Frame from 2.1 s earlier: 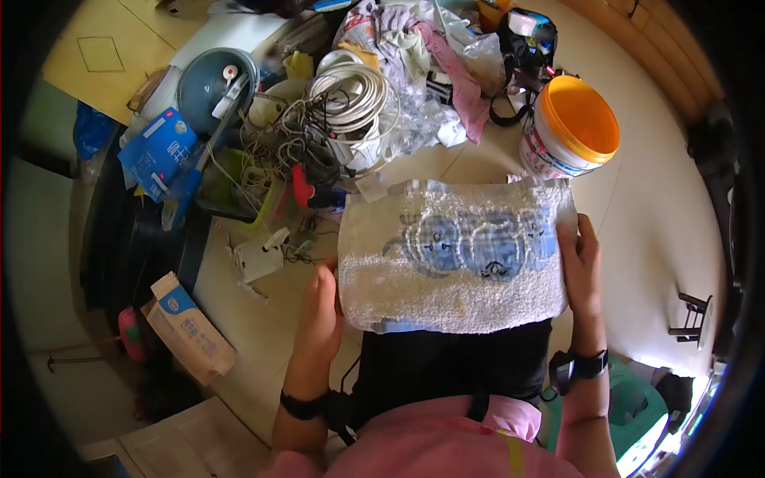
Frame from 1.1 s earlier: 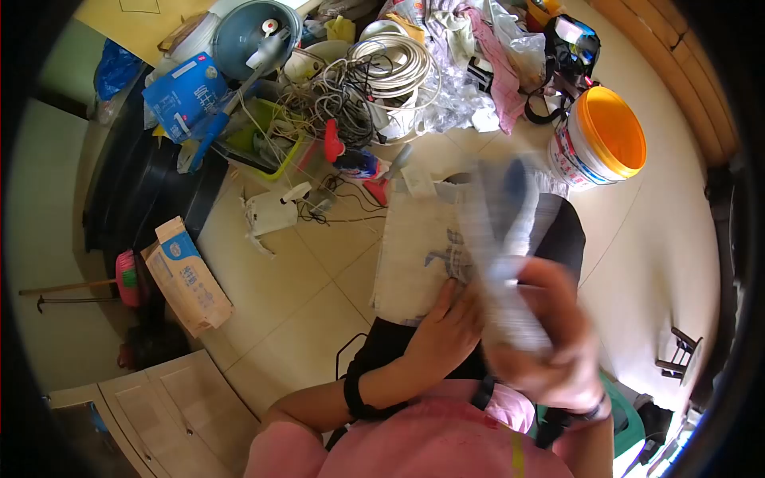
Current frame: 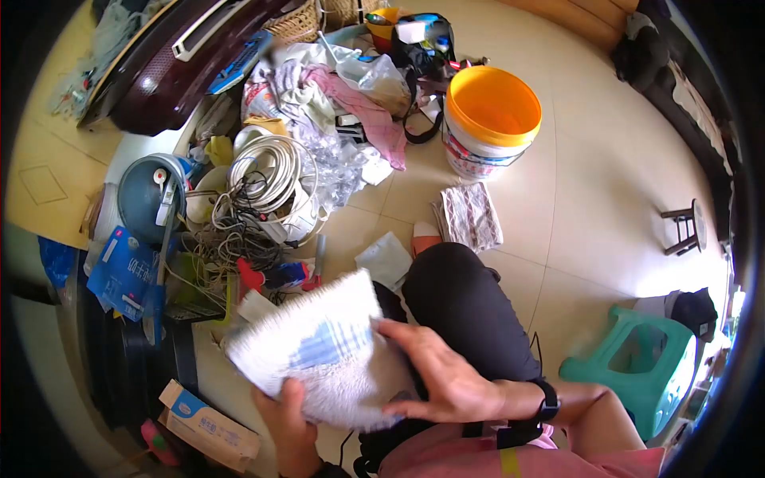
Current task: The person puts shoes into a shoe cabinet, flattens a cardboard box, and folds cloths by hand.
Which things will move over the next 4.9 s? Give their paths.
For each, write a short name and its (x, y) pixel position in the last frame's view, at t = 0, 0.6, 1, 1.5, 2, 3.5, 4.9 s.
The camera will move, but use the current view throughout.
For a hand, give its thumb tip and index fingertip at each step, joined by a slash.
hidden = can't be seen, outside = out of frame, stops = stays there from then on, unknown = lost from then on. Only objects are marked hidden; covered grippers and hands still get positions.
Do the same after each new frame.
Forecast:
white towel with blue cartoon print: (325, 353) (463, 171) (479, 213) stops
small pale grey-green folded cloth: (385, 259) (385, 259) (385, 259) (394, 250) (365, 234) hidden hidden
plain white terry towel: (374, 167) (374, 167) (374, 167) (374, 167) (372, 151) (348, 230) (412, 328)
left hand: (291, 373)/(272, 338) (350, 173)/(355, 176) (350, 252)/(347, 247) (389, 263)/(388, 253) (355, 207)/(357, 204) (236, 242)/(266, 213) (344, 406)/(302, 373)
right hand: (391, 399)/(396, 315) (481, 170)/(479, 168) (487, 216)/(494, 197) (392, 173)/(384, 157) (376, 132)/(373, 133) (454, 127)/(438, 122) (510, 356)/(520, 329)

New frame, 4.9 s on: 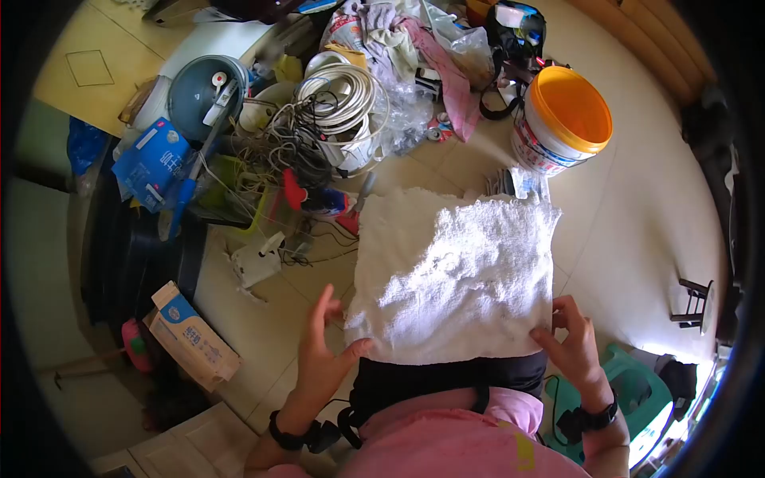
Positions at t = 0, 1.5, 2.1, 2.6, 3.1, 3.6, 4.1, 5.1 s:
plain white terry towel: (454, 277) (453, 266) (401, 251) (459, 259) (404, 255) (390, 265) (362, 172) (425, 212)
left hand: (367, 337)/(335, 291) (372, 254)/(357, 230) (273, 246)/(246, 183) (429, 349)/(428, 299) (433, 396)/(442, 378) (380, 292)/(363, 264) (310, 219)/(211, 150) (414, 210)/(414, 213)
right hand: (537, 332)/(553, 309) (550, 252)/(542, 246) (642, 204)/(637, 183) (566, 271)/(579, 261) (375, 332)/(360, 326) (430, 278)/(452, 205) (428, 237)/(401, 179) (443, 183)/(441, 181)

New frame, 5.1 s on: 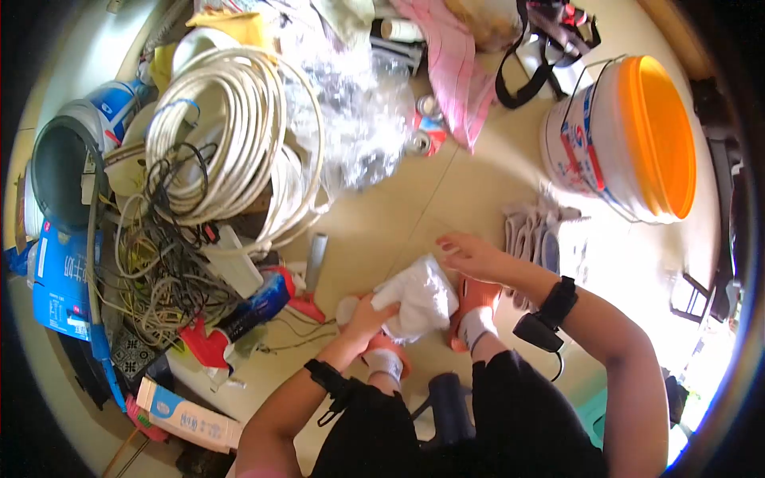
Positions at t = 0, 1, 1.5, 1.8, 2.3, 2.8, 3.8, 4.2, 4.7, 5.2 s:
plain white terry towel: (417, 299) (407, 292) (394, 294) (388, 295) hidden hidden hidden hidden hidden hidden
bunch of pink, lilac and pale green cloths: (412, 26) (412, 26) outside outside (452, 278) (406, 237) (412, 229) stops
tan and red patterned cloth: hidden hidden hidden hidden outside outside (273, 79) hidden hidden hidden
off-white cloth: hidden hidden hidden hidden outside outside (369, 144) hidden hidden hidden
left hand: (401, 302)/(398, 292) (422, 353)/(440, 319) (391, 320)/(396, 284) (367, 296)/(370, 261) (421, 293)/(410, 260) (361, 272)/(332, 230) (306, 203)/(335, 180) unknown
right hand: (445, 257)/(437, 239) (389, 4)/outside outside outside (474, 372)/(456, 342) (395, 27)/outside (441, 246)/(413, 213) unknown

